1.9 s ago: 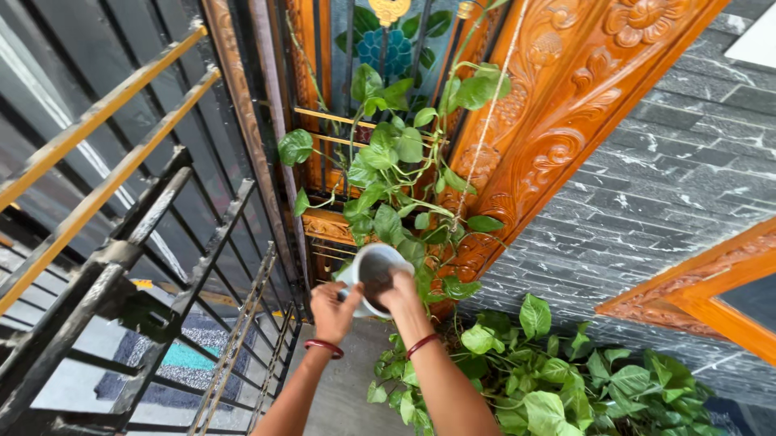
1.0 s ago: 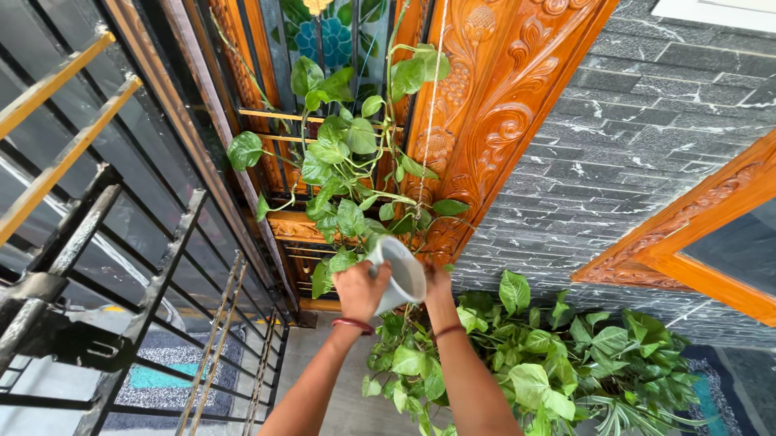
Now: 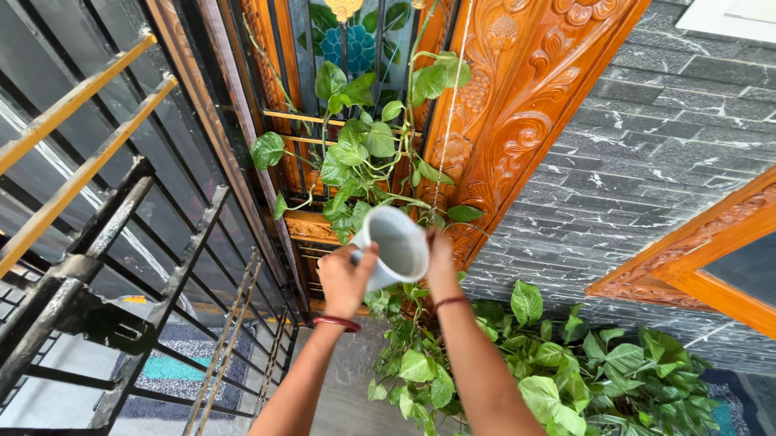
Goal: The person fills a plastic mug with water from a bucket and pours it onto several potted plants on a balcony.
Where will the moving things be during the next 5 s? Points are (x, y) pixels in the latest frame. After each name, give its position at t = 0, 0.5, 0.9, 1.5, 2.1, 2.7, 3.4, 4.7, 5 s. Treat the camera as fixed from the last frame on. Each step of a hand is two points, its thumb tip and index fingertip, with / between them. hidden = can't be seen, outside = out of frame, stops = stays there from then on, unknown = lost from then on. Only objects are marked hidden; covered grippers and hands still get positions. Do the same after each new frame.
pale blue plastic mug: (393, 248) (397, 289) (434, 259) (446, 309) (440, 316) (345, 289) (380, 315) (413, 389) (443, 423)
left hand: (373, 248)/(366, 261) (382, 278)/(373, 286) (405, 265)/(403, 277) (450, 302)/(434, 308) (423, 307)/(412, 320) (315, 314)/(323, 332) (374, 319)/(358, 335) (394, 381)/(379, 394) (458, 415)/(439, 420)
right hand: (436, 226)/(429, 227) (460, 261)/(448, 273) (489, 225)/(480, 233) (477, 298)/(474, 303) (540, 282)/(536, 285) (431, 208)/(421, 215) (413, 272)/(414, 283) (478, 341)/(478, 343) (478, 376)/(466, 383)

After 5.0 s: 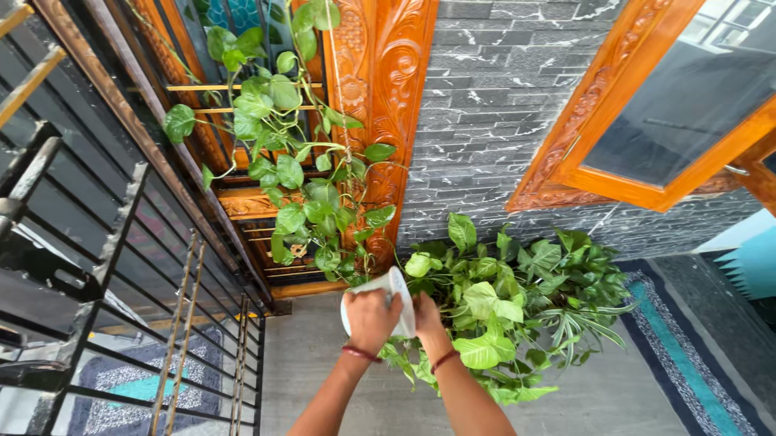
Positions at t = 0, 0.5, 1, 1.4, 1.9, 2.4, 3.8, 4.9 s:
pale blue plastic mug: (384, 304) (400, 284) (464, 258) (463, 278) (501, 227) (485, 278) (500, 207) (556, 232)
left hand: (395, 293)/(381, 303) (383, 285)/(370, 294) (468, 264)/(455, 272) (449, 277)/(436, 290) (500, 237)/(486, 247) (487, 271)/(474, 285) (524, 229)/(519, 231) (584, 263)/(574, 264)
right hand: (422, 284)/(412, 291) (449, 241)/(448, 250) (469, 239)/(474, 247) (488, 228)/(487, 234) (508, 199)/(503, 203) (503, 258)/(501, 263) (500, 222)/(505, 229) (543, 223)/(538, 236)

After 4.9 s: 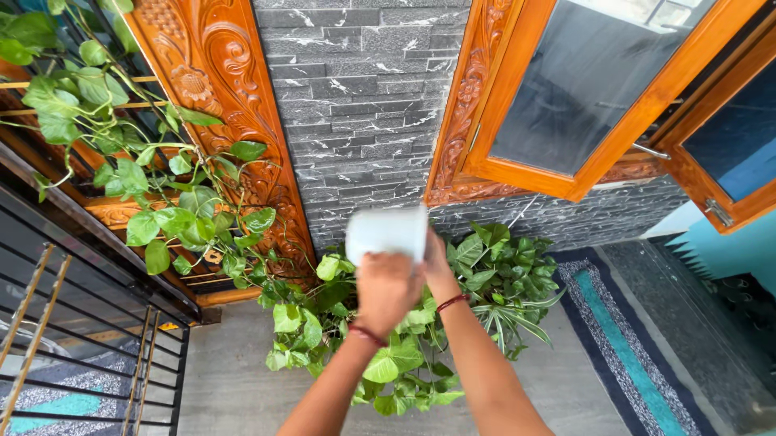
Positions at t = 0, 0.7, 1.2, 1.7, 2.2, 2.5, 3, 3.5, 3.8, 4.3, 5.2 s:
pale blue plastic mug: (388, 236) (244, 418) outside outside outside hidden hidden hidden hidden hidden hidden
left hand: (417, 270)/(407, 271) (233, 433)/outside outside outside unknown
right hand: (423, 221)/(418, 236) (326, 347)/(342, 309) outside outside outside unknown

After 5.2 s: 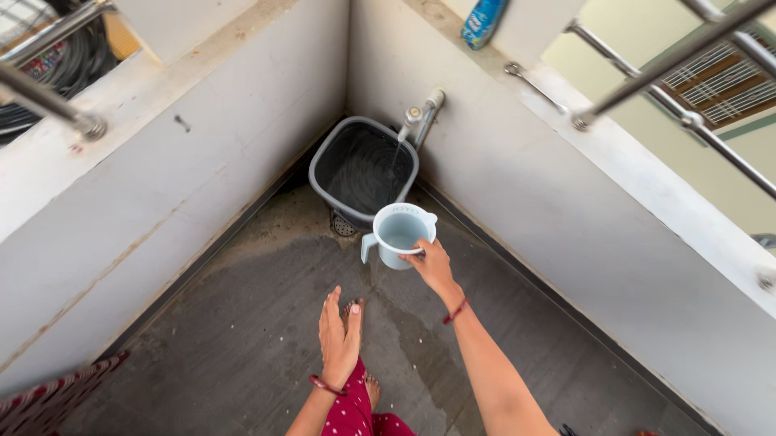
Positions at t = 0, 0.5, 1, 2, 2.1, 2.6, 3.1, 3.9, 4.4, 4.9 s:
pale blue plastic mug: (403, 235) (376, 185) (370, 197) (371, 225) (364, 258) outside outside outside hidden hidden
left hand: (354, 309)/(337, 290) (348, 223)/(334, 221) (346, 208)/(339, 215) (329, 258)/(333, 251) (319, 301)/(332, 294) outside outside outside unknown
right hand: (401, 257)/(413, 253) (371, 189)/(386, 191) (361, 201)/(376, 201) (396, 254)/(394, 244) (397, 285)/(393, 275) outside outside unknown

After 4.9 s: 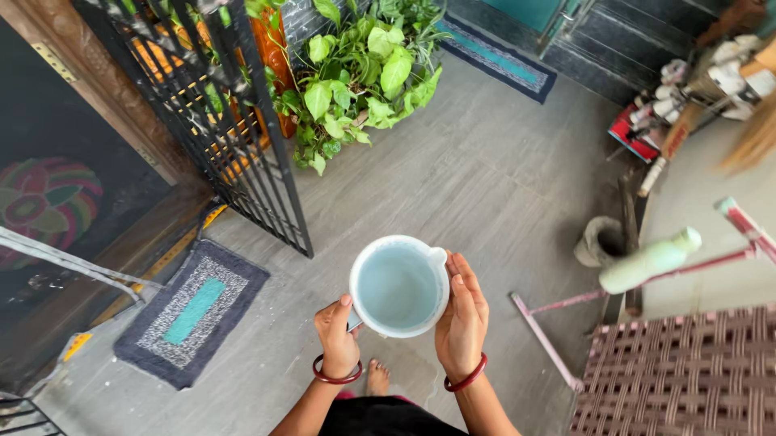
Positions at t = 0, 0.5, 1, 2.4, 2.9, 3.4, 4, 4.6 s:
pale blue plastic mug: (399, 286) (424, 146) (418, 66) (346, 52) (341, 60) (342, 60) (342, 66) (336, 59)
left hand: (343, 296)/(361, 317) (389, 163)/(401, 180) (403, 83)/(409, 103) (340, 59)/(344, 63) (338, 64)/(342, 68) (340, 65)/(343, 67) (340, 72)/(344, 74) (336, 65)/(338, 67)
right hand: (461, 278)/(456, 255) (470, 123)/(461, 115) (452, 36)/(439, 37) (349, 61)/(348, 63) (332, 82)/(340, 86) (335, 67)/(340, 67) (352, 90)/(354, 88) (322, 82)/(320, 82)

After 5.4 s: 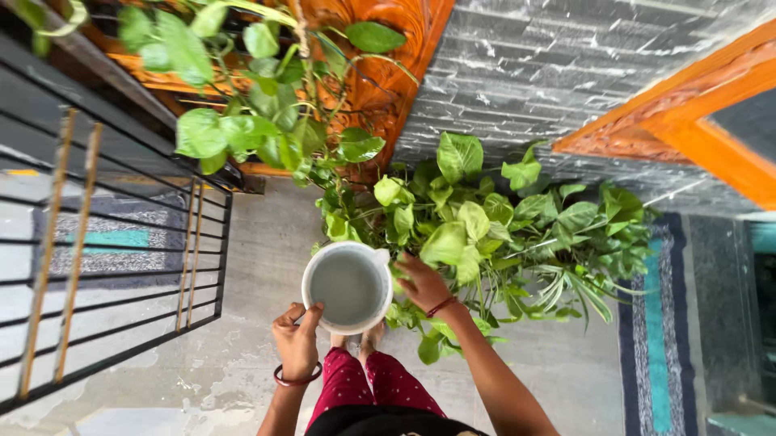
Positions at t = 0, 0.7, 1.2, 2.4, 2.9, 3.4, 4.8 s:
pale blue plastic mug: (347, 287) (269, 286) (71, 172) (11, 180) outside (187, 171) outside
left hand: (317, 306)/(321, 316) (225, 282)/(228, 301) outside/(22, 261) outside/(4, 214) outside (155, 183)/(173, 188) outside
right hand: (398, 283)/(395, 263) (343, 198)/(333, 204) outside (261, 66)/(250, 69) outside (349, 114)/(343, 124) outside

